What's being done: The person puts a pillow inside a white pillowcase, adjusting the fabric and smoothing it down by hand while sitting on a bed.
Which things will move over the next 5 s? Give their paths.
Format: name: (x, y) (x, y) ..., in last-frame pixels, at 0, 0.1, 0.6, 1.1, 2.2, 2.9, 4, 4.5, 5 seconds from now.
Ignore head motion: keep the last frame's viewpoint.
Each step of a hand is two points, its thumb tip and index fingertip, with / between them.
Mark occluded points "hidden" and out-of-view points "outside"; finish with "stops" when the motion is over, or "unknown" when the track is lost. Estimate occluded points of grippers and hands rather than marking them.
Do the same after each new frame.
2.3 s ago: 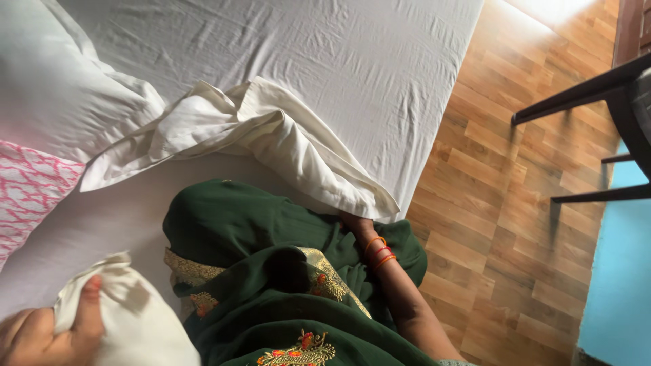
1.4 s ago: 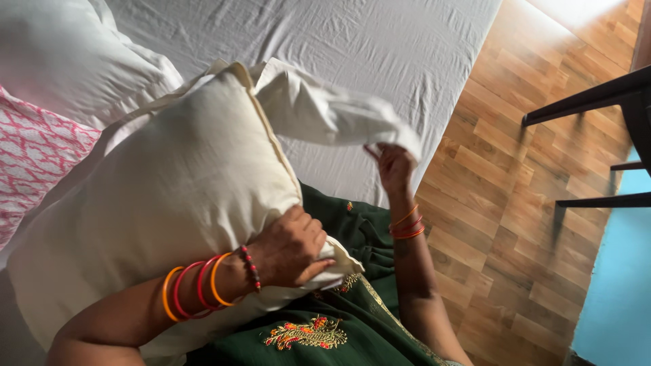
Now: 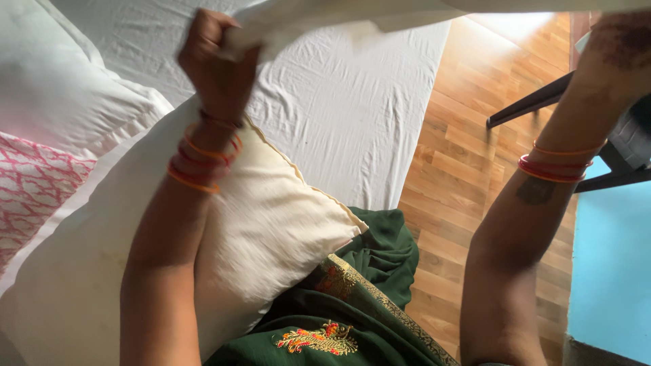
cream pillow: (183, 254) (183, 254) (183, 254) (183, 254) (183, 254) (197, 229) (212, 238) (203, 207) (222, 219)
white pillowcase: (356, 12) (395, 18) (379, 90) (349, 106) (346, 107) (342, 105) (356, 76) (352, 102) (357, 92)
left hand: (256, 32)/(231, 40) (297, 61)/(285, 51) (294, 73)/(280, 73) (281, 147)/(277, 141) (278, 148)/(275, 134) (187, 108)/(183, 134) (324, 139)/(315, 127) (228, 76)/(214, 77) (310, 151)/(292, 142)
right hand: outside outside (562, 40)/(549, 49) (379, 168)/(404, 160) (375, 195)/(379, 173) (350, 152)/(361, 132) (377, 100)/(375, 101) (358, 173)/(363, 164) (409, 91)/(405, 91)

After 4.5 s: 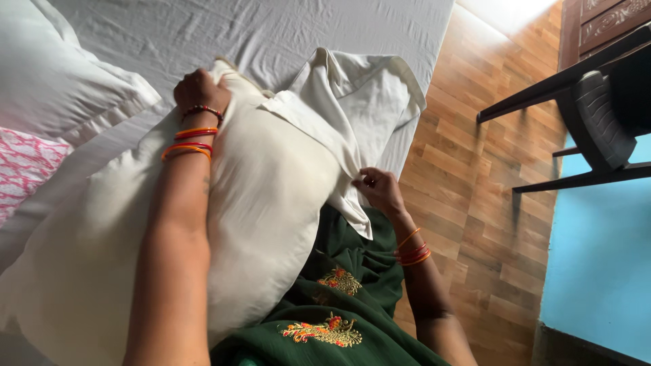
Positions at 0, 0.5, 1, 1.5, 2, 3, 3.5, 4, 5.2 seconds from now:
cream pillow: (193, 224) (214, 249) (199, 245) (203, 250) (186, 226) (204, 226) (187, 218) (192, 230) (191, 263)
white pillowcase: (351, 112) (356, 103) (353, 111) (345, 112) (338, 117) (347, 107) (345, 118) (335, 117) (361, 145)
left hand: (223, 78)/(207, 79) (308, 168)/(289, 157) (279, 94)/(270, 94) (260, 94)/(247, 86) (335, 214)/(346, 196) (335, 151)/(336, 137) (346, 220)/(343, 213) (257, 75)/(241, 59) (318, 190)/(322, 162)
right hand: (354, 185)/(359, 175) (410, 105)/(406, 106) (349, 154)/(359, 153) (365, 182)/(365, 179) (390, 162)/(384, 174) (378, 154)/(378, 162) (358, 165)/(355, 171) (340, 212)/(337, 208) (327, 118)/(347, 119)

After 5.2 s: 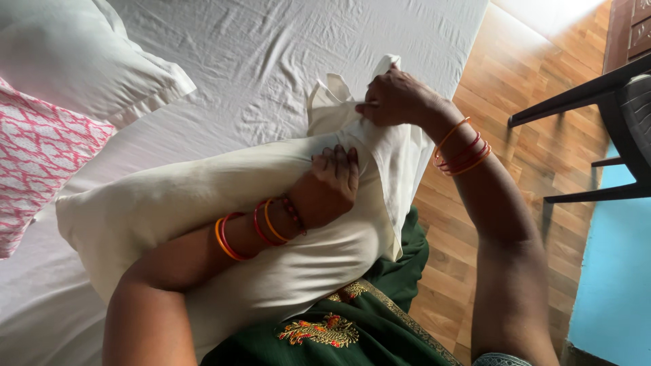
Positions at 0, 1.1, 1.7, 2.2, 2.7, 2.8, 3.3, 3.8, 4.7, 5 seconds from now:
cream pillow: (224, 234) (234, 219) (228, 215) (208, 203) (196, 205) (194, 205) (196, 207) (248, 193) (253, 227) (254, 227)
white pillowcase: (387, 137) (326, 112) (308, 105) (301, 95) (330, 109) (321, 112) (321, 107) (345, 60) (346, 87) (359, 91)
left hand: (343, 177)/(348, 150) (255, 91)/(253, 97) (213, 83)/(210, 82) (317, 201)/(335, 151) (327, 143)/(332, 129) (335, 163)/(345, 142) (193, 98)/(161, 101) (270, 85)/(242, 69) (344, 156)/(351, 125) (344, 152)/(346, 127)
right hand: (354, 110)/(374, 112) (335, 166)/(352, 144) (366, 180)/(357, 176) (355, 172)/(348, 194) (325, 183)/(323, 196) (323, 197)/(321, 194) (318, 199)/(315, 206) (374, 164)/(369, 162) (348, 113)/(344, 101) (314, 139)/(309, 144)

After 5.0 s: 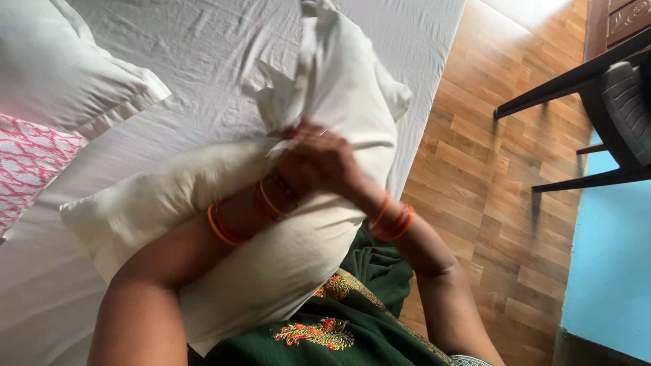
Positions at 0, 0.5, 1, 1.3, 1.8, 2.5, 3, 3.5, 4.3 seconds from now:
cream pillow: (239, 234) (241, 230) (240, 214) (239, 209) (239, 211) (260, 203) (259, 198) (354, 193) (344, 183)
white pillowcase: (341, 91) (323, 93) (324, 103) (323, 103) (322, 94) (335, 89) (317, 88) (364, 80) (373, 85)
left hand: (328, 153)/(329, 128) (297, 119)/(284, 107) (352, 216)/(355, 170) (340, 248)/(363, 206) (338, 177)/(339, 169) (345, 98)/(335, 95) (213, 103)/(188, 103) (325, 159)/(304, 169) (300, 127)/(303, 115)
right hand: (297, 141)/(293, 147) (322, 149)/(341, 111) (378, 186)/(369, 187) (373, 186)/(366, 188) (371, 184)/(370, 177) (367, 189)/(360, 188) (365, 160)/(353, 160) (429, 152)/(418, 151) (383, 133)/(399, 115)

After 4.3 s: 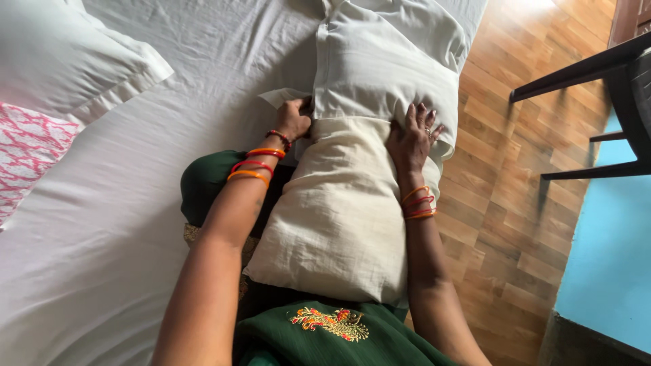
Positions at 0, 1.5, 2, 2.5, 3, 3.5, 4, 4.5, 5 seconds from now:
cream pillow: (351, 173) (341, 186) (338, 197) (346, 193) (341, 192) (353, 189) (343, 186) (352, 166) (311, 169)
white pillowcase: (387, 71) (374, 92) (377, 99) (369, 94) (371, 89) (367, 88) (370, 91) (404, 54) (341, 56)
left hand: (307, 113)/(311, 100) (302, 103)/(299, 108) (291, 85)/(290, 96) (313, 135)/(316, 134) (325, 106)/(308, 73) (306, 95)/(310, 91) (276, 76)/(277, 75) (245, 37)/(250, 32) (329, 87)/(330, 79)
right hand: (395, 123)/(413, 104) (394, 150)/(400, 162) (383, 164)/(387, 183) (394, 148)/(395, 158) (383, 157)/(383, 163) (452, 129)/(433, 133) (428, 149)/(424, 153) (481, 157)/(478, 130) (389, 156)/(385, 148)

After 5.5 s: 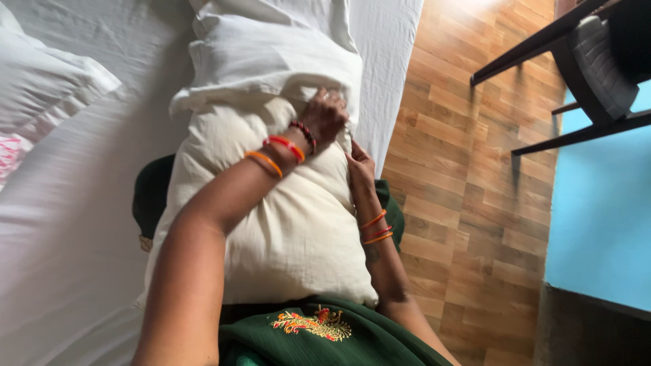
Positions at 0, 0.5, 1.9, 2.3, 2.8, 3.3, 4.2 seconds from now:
cream pillow: (270, 173) (275, 170) (291, 176) (293, 170) (290, 178) (292, 171) (290, 168)
white pillowcase: (275, 51) (276, 57) (304, 80) (300, 78) (297, 86) (294, 78) (298, 79)
left hand: (345, 123)/(348, 114) (341, 108)/(352, 92) (239, 52)/(232, 34) (214, 75)/(216, 81) (201, 68)/(199, 76) (224, 85)/(231, 89) (232, 75)/(243, 71)
right hand: (346, 152)/(349, 136) (360, 126)/(357, 141) (396, 124)/(379, 122) (368, 114)/(353, 118) (361, 166)/(356, 170) (346, 102)/(363, 83) (367, 126)/(363, 130)

